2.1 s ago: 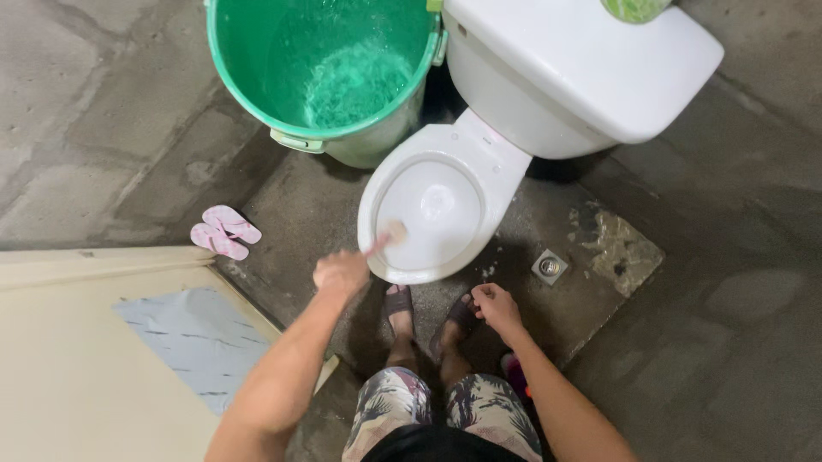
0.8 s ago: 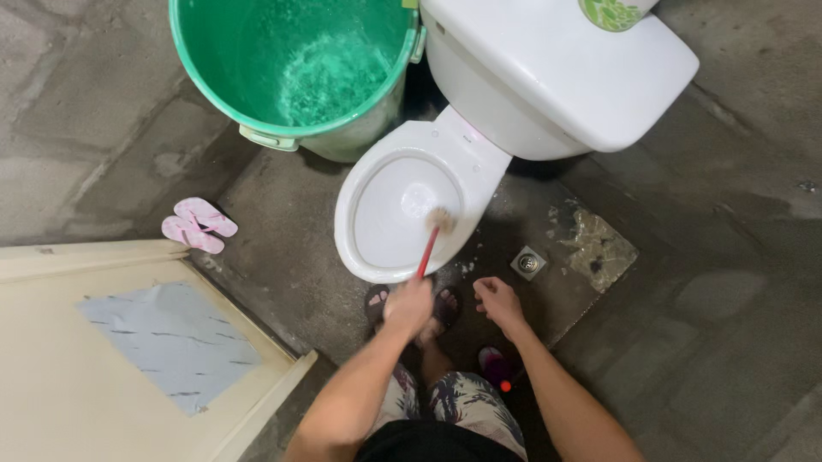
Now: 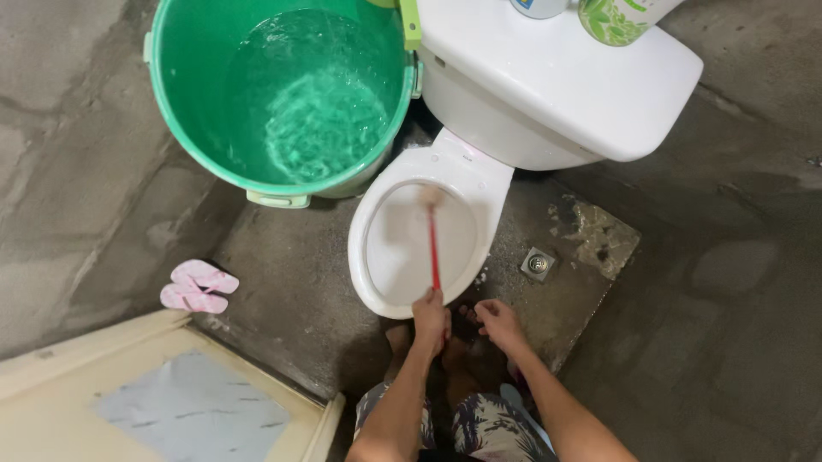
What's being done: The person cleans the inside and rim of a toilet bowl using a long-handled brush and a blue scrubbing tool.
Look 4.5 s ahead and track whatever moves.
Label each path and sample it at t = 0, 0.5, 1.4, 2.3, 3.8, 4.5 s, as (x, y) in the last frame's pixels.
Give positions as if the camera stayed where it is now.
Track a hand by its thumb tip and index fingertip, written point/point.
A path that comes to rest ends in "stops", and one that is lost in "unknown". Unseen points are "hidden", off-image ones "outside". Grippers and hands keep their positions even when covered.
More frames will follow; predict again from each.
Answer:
red-handled toilet brush: (434, 249) (408, 245) (446, 273) (401, 267) (434, 233) (435, 278)
left hand: (437, 291)/(446, 299) (400, 296)/(402, 287) (445, 309)/(451, 315) (406, 282)/(412, 279) (374, 316)/(385, 316) (423, 311)/(420, 306)
right hand: (479, 307)/(478, 308) (455, 301)/(458, 301) (451, 307)/(447, 314) (432, 303)/(425, 302) (453, 267)/(455, 253) (453, 304)/(451, 293)

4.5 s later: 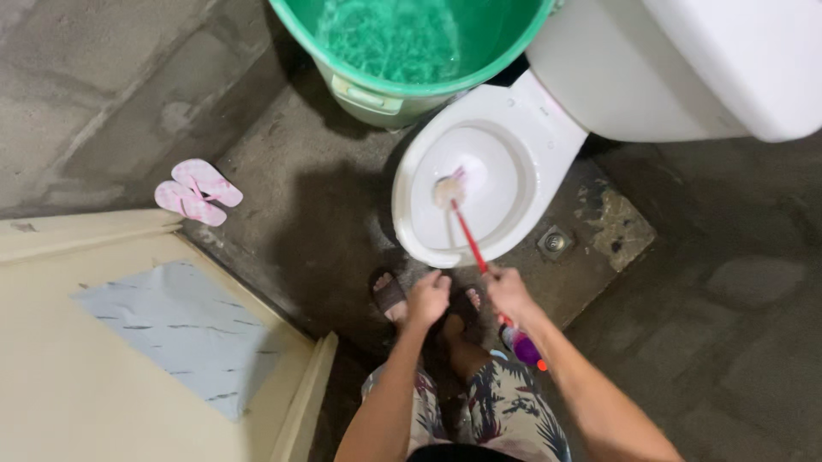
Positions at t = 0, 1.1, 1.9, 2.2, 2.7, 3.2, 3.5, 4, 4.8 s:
red-handled toilet brush: (471, 244) (420, 259) (420, 253) (401, 245) (417, 246) (410, 243) (444, 241) (457, 216) (449, 221)
left hand: (446, 275)/(441, 270) (406, 287)/(396, 297) (383, 279)/(377, 284) (372, 271)/(409, 239) (389, 266)/(380, 266) (381, 273)/(378, 268) (427, 263)/(428, 268) (455, 234)/(456, 241) (439, 245)/(444, 243)
right hand: (487, 275)/(483, 263) (519, 274)/(511, 270) (524, 273)/(515, 270) (520, 273)/(511, 271) (513, 278)/(506, 275) (524, 282)/(514, 280) (512, 285)/(504, 283) (481, 257)/(475, 257) (475, 265)/(470, 265)

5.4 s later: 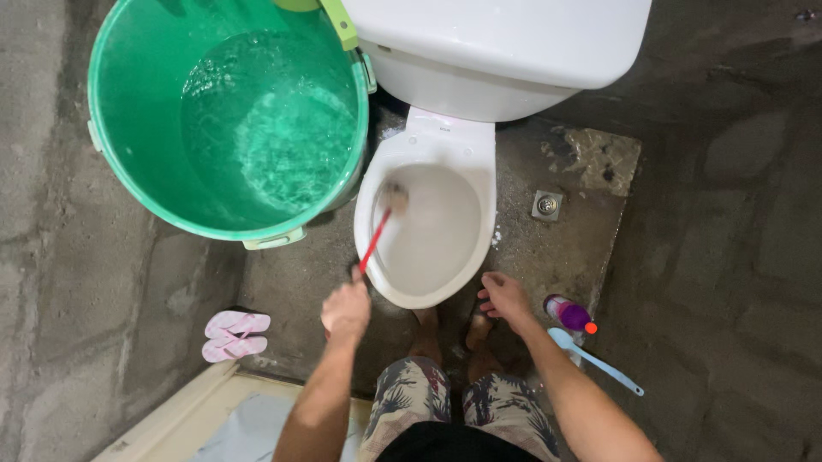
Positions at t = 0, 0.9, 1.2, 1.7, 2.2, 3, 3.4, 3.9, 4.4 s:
red-handled toilet brush: (374, 243) (390, 266) (438, 283) (426, 282) (386, 271) (386, 268) (396, 274) (412, 291) (418, 291)
left hand: (357, 284)/(355, 273) (375, 296)/(376, 295) (428, 324)/(426, 318) (405, 320)/(400, 317) (378, 312)/(371, 307) (376, 309)/(375, 306) (382, 312)/(379, 314) (391, 330)/(393, 330) (400, 336)/(396, 335)
right hand: (485, 278)/(482, 277) (520, 276)/(515, 276) (524, 280)/(519, 279) (522, 282)/(517, 283) (512, 282)/(507, 283) (498, 285)/(494, 286) (497, 287)/(491, 287) (499, 290)/(494, 290) (518, 290)/(513, 289)

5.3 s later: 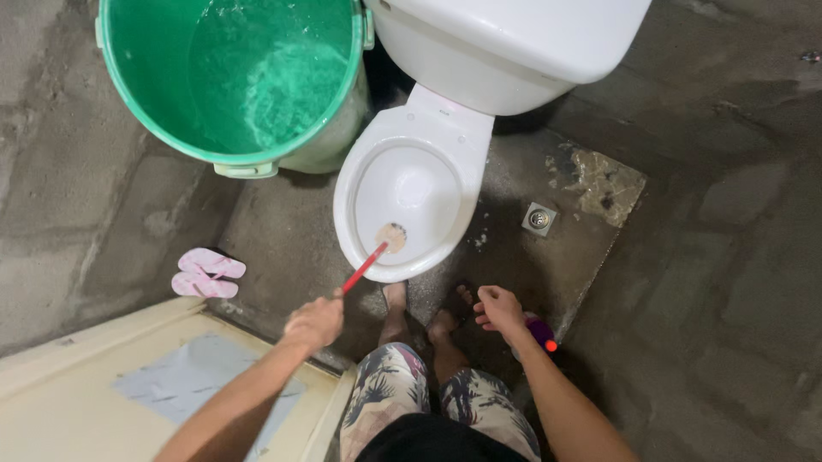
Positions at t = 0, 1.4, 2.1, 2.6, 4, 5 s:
red-handled toilet brush: (366, 266) (419, 246) (392, 216) (408, 220) (427, 242) (380, 211)
left hand: (334, 308)/(335, 302) (409, 292)/(410, 282) (395, 242)/(399, 238) (409, 264)/(408, 249) (422, 277)/(424, 277) (377, 261)/(379, 270)
right hand: (481, 292)/(477, 293) (468, 288)/(466, 289) (465, 286)/(460, 289) (454, 288)/(451, 288) (470, 293)/(467, 295) (452, 283)/(449, 284)

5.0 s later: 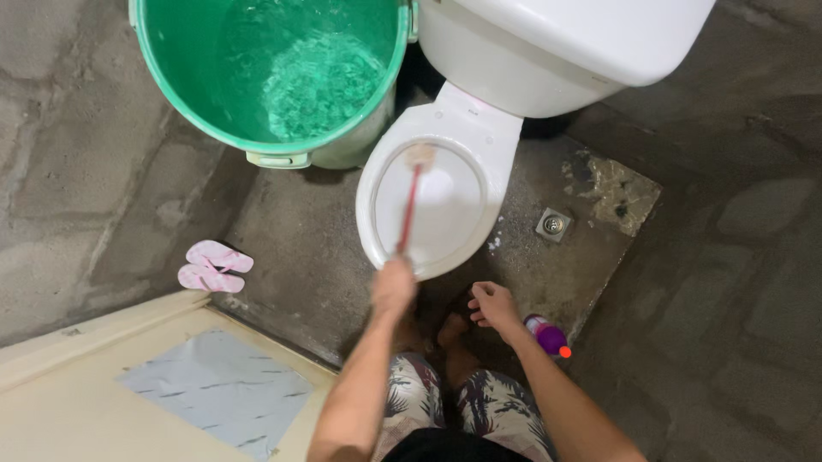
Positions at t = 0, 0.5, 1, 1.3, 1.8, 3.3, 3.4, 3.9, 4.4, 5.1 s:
red-handled toilet brush: (410, 209) (388, 232) (391, 248) (447, 233) (400, 232) (438, 225) (437, 244) (437, 242) (421, 239) (410, 226)
left hand: (403, 260)/(403, 269) (384, 291)/(376, 280) (379, 309)/(369, 286) (430, 289)/(425, 263) (402, 281)/(393, 274) (429, 268)/(427, 268) (424, 293)/(416, 277) (424, 291)/(415, 276) (403, 292)/(400, 285) (394, 282)/(383, 250)
right hand: (476, 289)/(472, 290) (475, 294)/(471, 296) (477, 295)/(473, 297) (478, 294)/(474, 296) (478, 296)/(476, 296) (498, 307)/(494, 307) (498, 309)/(495, 309) (497, 311)/(494, 311) (493, 311)/(490, 312) (476, 302)/(472, 304)

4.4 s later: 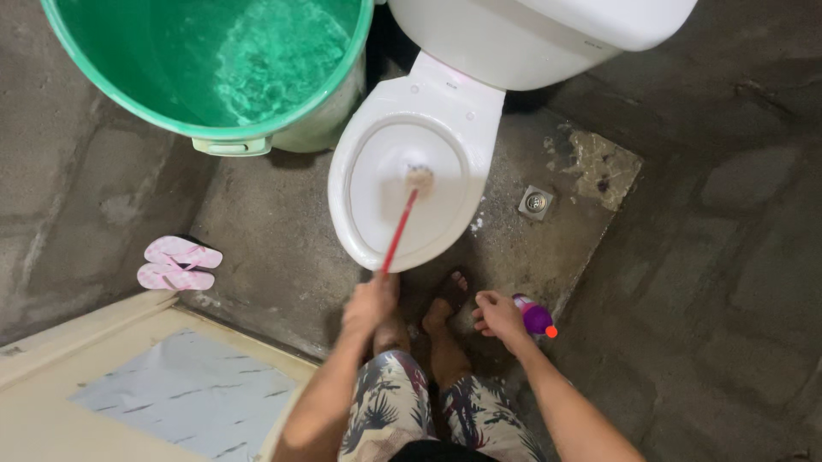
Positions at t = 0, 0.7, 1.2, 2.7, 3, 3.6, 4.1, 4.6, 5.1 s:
red-handled toilet brush: (401, 227) (388, 214) (401, 219) (391, 218) (404, 212) (391, 214) (395, 205) (385, 215) (374, 239)
left hand: (386, 285)/(381, 277) (375, 275)/(361, 241) (402, 253)/(405, 254) (388, 271)/(379, 246) (406, 236)/(395, 223) (383, 254)/(377, 240) (385, 242)/(381, 229) (378, 239)/(386, 247) (359, 297)/(358, 278)
right hand: (480, 296)/(477, 296) (462, 288)/(458, 290) (449, 276)/(446, 279) (449, 278)/(444, 282) (478, 279)/(473, 282) (473, 266)/(467, 269) (452, 265)/(449, 268) (428, 263)/(426, 266) (429, 255)/(425, 258)

